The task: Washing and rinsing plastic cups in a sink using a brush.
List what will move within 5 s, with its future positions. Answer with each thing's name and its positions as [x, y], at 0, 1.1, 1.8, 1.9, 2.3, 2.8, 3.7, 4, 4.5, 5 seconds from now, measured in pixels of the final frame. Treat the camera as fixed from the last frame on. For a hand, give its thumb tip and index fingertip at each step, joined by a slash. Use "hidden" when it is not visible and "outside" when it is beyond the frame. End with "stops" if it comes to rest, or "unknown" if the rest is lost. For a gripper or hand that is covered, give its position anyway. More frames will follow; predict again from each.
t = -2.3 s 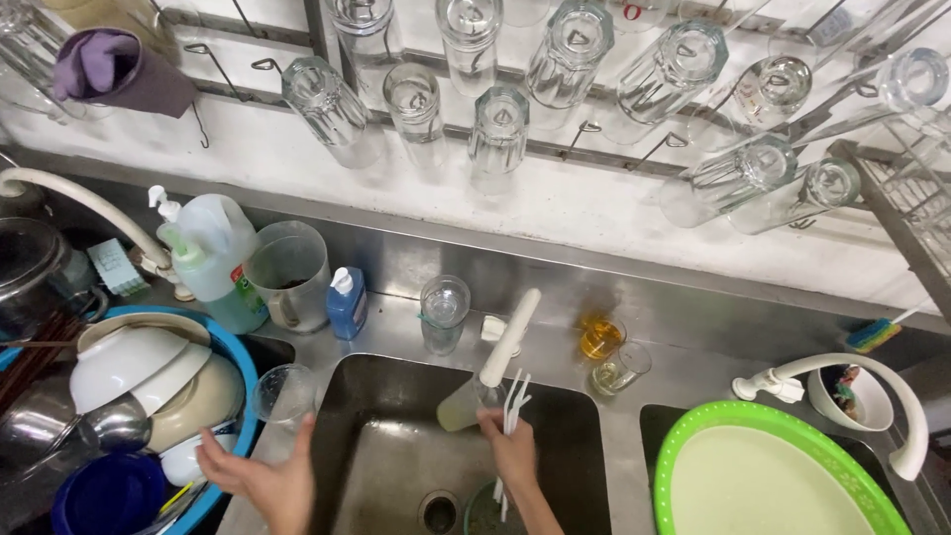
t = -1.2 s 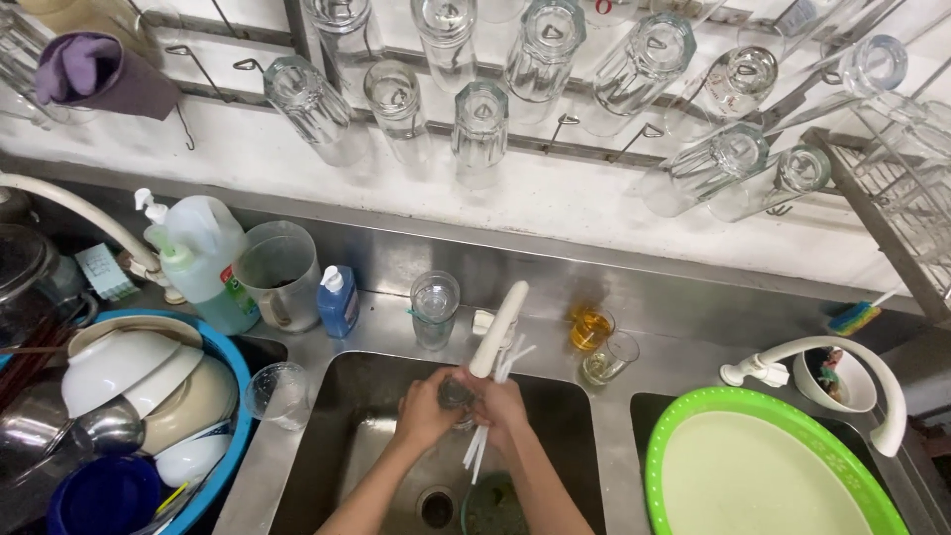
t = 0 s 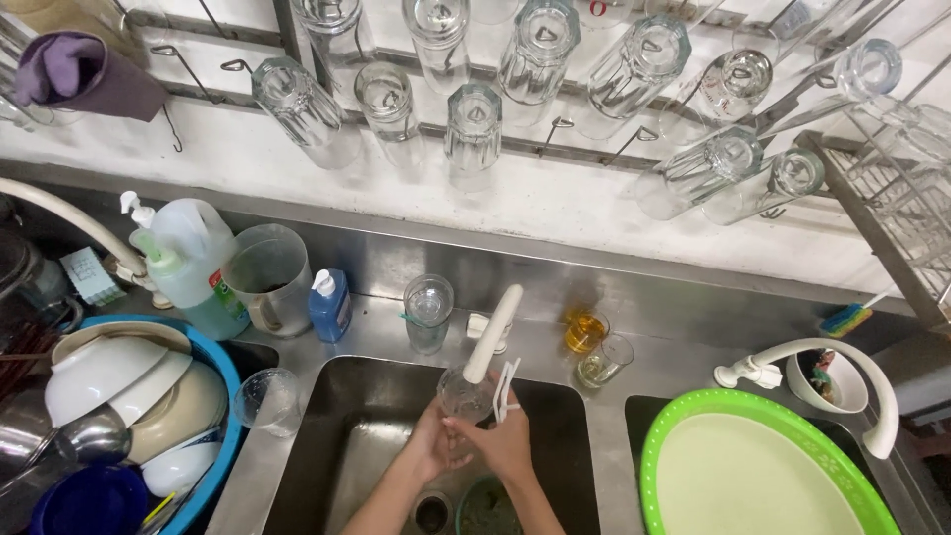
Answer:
bunch of white straws: [502, 398] [510, 410] [541, 452] [537, 458] [519, 458] [528, 425] [605, 445] [622, 468] outside outside
clear plastic cup: [465, 398] [470, 401] [454, 403] [455, 402] [473, 416] [458, 406] [466, 400] [471, 415] [437, 450] [341, 467]
left hand: [444, 394]/[465, 415] [452, 388]/[462, 394] [458, 401]/[432, 362] [468, 406]/[443, 360] [452, 396]/[454, 383] [432, 399]/[446, 396] [450, 395]/[455, 402] [454, 404]/[446, 395] [439, 444]/[418, 423] [375, 492]/[374, 489]
right hand: [447, 420]/[484, 370] [452, 424]/[486, 373] [530, 411]/[526, 417] [523, 416]/[518, 424] [506, 431]/[488, 417] [541, 390]/[512, 407] [622, 419]/[590, 426] [628, 437]/[600, 439] outside outside

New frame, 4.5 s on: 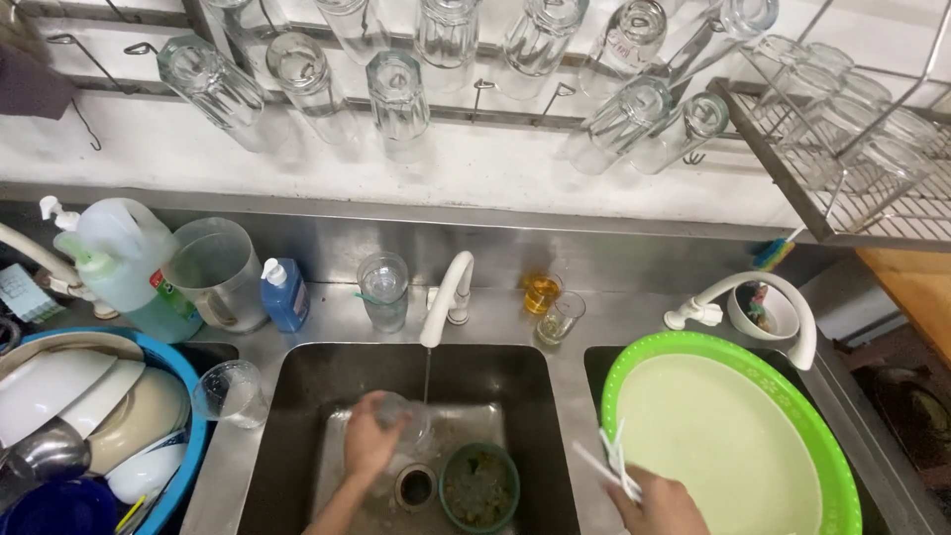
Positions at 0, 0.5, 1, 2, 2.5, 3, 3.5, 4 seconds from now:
bunch of white straws: [620, 473] [576, 511] [446, 399] [482, 382] [560, 383] [569, 398] [558, 400] [548, 398]
clear plastic cup: [401, 419] [303, 448] [190, 482] [179, 471] stops
clear plastic cup: hidden [619, 502] [426, 375] [422, 379] [429, 369] [454, 369] [429, 373] [433, 366]
clear plastic cup: hidden hidden [428, 370] [441, 374] [511, 367] [524, 395] [515, 396] [505, 394]
left hand: [405, 415]/[383, 398] [344, 466]/[345, 466] [238, 483]/[186, 482] [394, 375]/[391, 369] [406, 357]/[399, 350] [445, 361]/[421, 327] [398, 359]/[399, 363] [399, 367]/[419, 372]
right hand: [606, 490]/[616, 490] [590, 515]/[584, 507] [449, 404]/[446, 409] [449, 379]/[453, 399] [537, 370]/[533, 380] [546, 394]/[542, 406] [535, 395]/[536, 407] [526, 393]/[527, 406]

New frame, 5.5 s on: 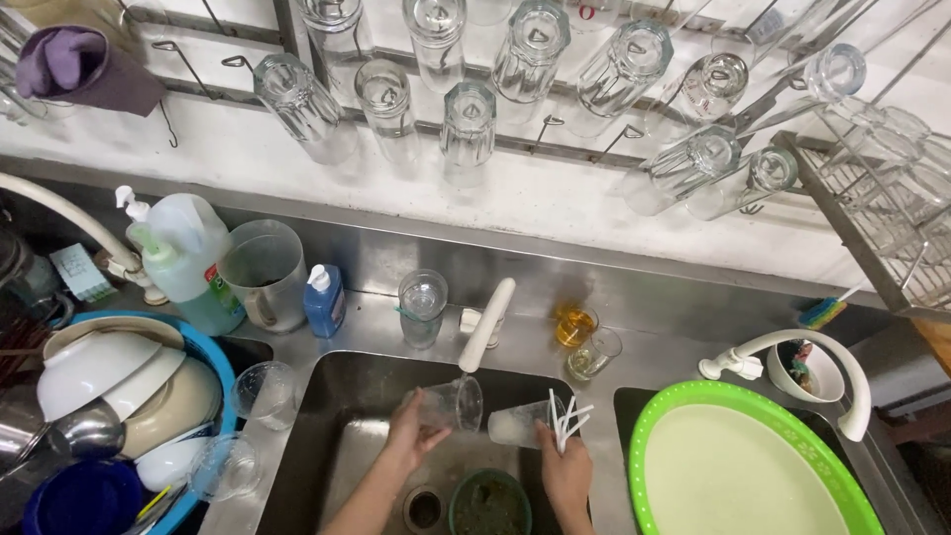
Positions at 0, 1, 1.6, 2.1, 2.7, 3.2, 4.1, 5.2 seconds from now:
bunch of white straws: [562, 431] [472, 431] [460, 407] [500, 406] [491, 443] [484, 438] [455, 420] [544, 419]
clear plastic cup: [449, 404] [293, 356] [270, 346] [268, 358] [228, 372] [257, 383] [262, 394] [262, 394]
clear plastic cup: [520, 425] [456, 399] [446, 398] [447, 407] [468, 397] [466, 395] [443, 389] [459, 401]
left hand: [419, 389]/[425, 393] [281, 348]/[247, 329] [240, 351]/[230, 332] [306, 381]/[265, 347] [268, 398]/[215, 373] [274, 398]/[200, 368] [401, 401]/[399, 391] [426, 401]/[445, 415]
right hand: [540, 424]/[542, 454] [474, 430]/[465, 421] [454, 411]/[451, 393] [476, 394]/[472, 409] [503, 407]/[494, 416] [497, 413]/[492, 415] [466, 417]/[461, 406] [518, 392]/[511, 402]

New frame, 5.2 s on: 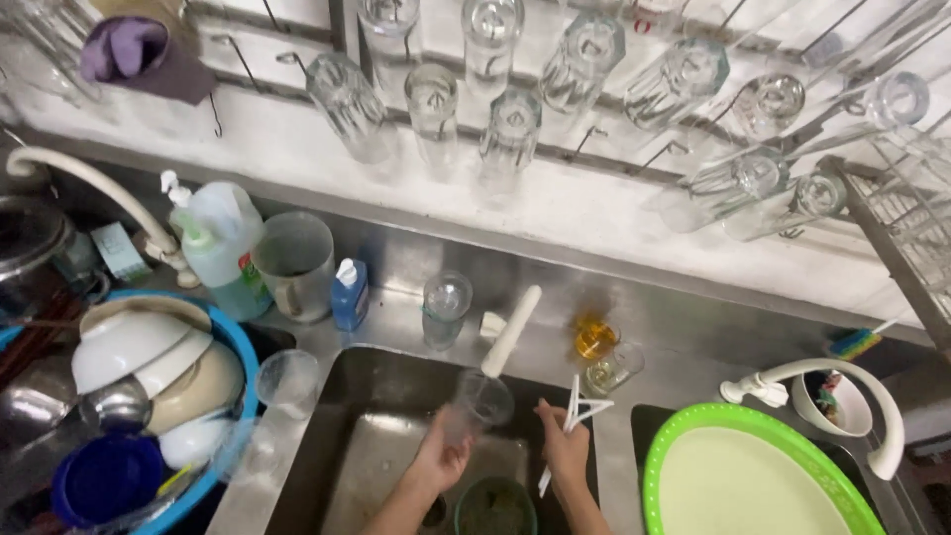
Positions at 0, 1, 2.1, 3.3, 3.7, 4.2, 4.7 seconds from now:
bunch of white straws: [565, 431] [508, 379] [497, 431] [487, 423] [492, 430] [497, 428] [485, 435]
clear plastic cup: [478, 404] [475, 396] [459, 409] [289, 381] stops
clear plastic dome lid: [447, 294] [447, 294] [447, 294] [447, 294] [447, 294] [454, 282] [472, 389]
left hand: [445, 401]/[462, 417] [467, 461]/[474, 433] [483, 397]/[468, 363] [317, 390]/[243, 341] [447, 335]/[449, 315] [445, 318]/[462, 315] [465, 415]/[487, 402]
right hand: [540, 401]/[531, 411] [503, 399]/[500, 407] [495, 396]/[499, 406] [469, 390]/[467, 389] [474, 390]/[474, 393] [479, 401]/[477, 400] [513, 375]/[479, 393]

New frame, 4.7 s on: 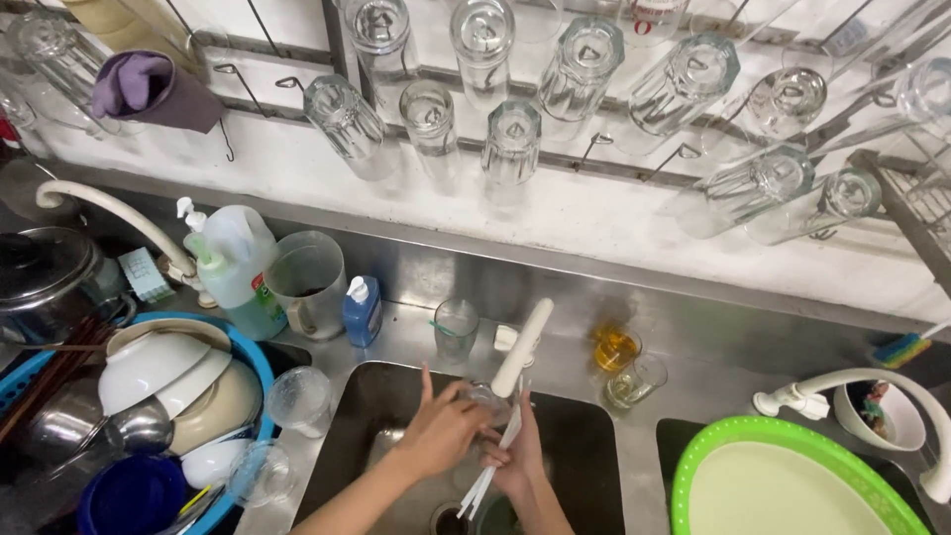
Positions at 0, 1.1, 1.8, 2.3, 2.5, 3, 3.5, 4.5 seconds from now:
bunch of white straws: [498, 453] [499, 461] [486, 452] [483, 457] [506, 457] [572, 440] [513, 414] [548, 478]
clear plastic dome lid: [483, 406] [501, 426] [470, 407] [488, 407] [502, 413] [549, 415] [494, 421] [525, 477]
small clear plastic insert: hidden [489, 413] [371, 348] [393, 398] [445, 408] [501, 412] [449, 394] [440, 412]
left hand: [475, 434]/[497, 420] [491, 409]/[491, 385] [380, 346]/[377, 335] [403, 403]/[407, 376] [449, 381]/[460, 395] [504, 394]/[504, 390] [464, 403]/[467, 382] [448, 433]/[462, 403]
right hand: [525, 390]/[491, 410] [521, 397]/[499, 415] [495, 386]/[481, 404] [511, 374]/[498, 399] [525, 391]/[506, 409] [530, 404]/[566, 400] [467, 442]/[526, 395] [511, 468]/[546, 441]

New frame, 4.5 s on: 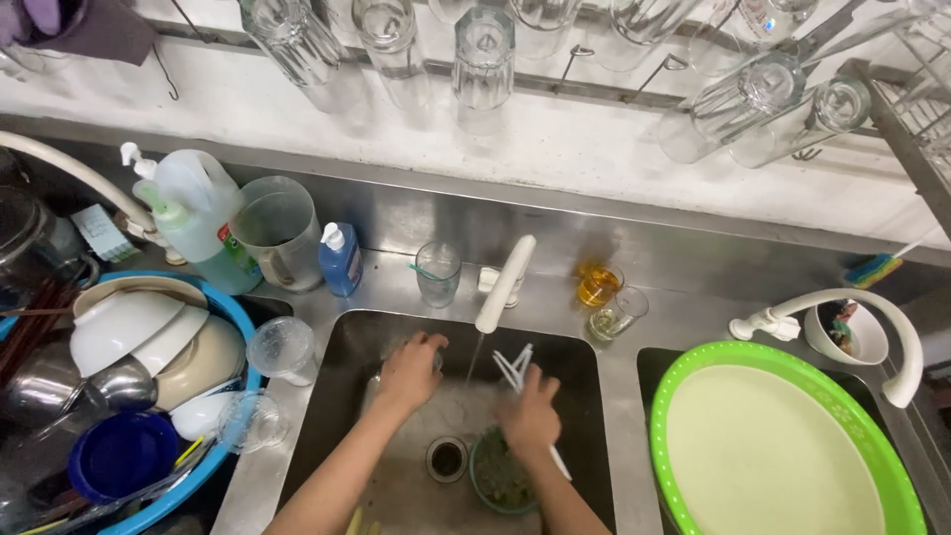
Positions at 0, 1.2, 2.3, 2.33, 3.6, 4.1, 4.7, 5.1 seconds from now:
bunch of white straws: [532, 409] [537, 440] [559, 463] [558, 464] [560, 463] [552, 460] [549, 463] [551, 468]
clear plastic dome lid: [510, 409] [529, 400] [561, 420] [562, 421] [568, 422] [560, 420] [557, 421] [561, 428]
tall clear plastic cup: [437, 273] [436, 277] [483, 349] [480, 347] [462, 359] [450, 346] [469, 347] [472, 350]
teal plastic spoon: [425, 272] hidden [484, 376] [483, 376] [437, 364] [427, 351] [445, 350] [457, 355]
left hand: [432, 373]/[445, 343] [438, 307]/[446, 303] [476, 380]/[488, 378] [478, 378]/[488, 375] [429, 347]/[432, 350] [414, 332]/[417, 336] [457, 342]/[460, 342] [477, 353]/[477, 359]
right hand: [496, 401]/[529, 375] [548, 394]/[527, 410] [582, 418]/[562, 433] [583, 418]/[564, 434] [590, 421]/[557, 425] [581, 417]/[554, 422] [577, 421]/[546, 423] [580, 427]/[550, 429]

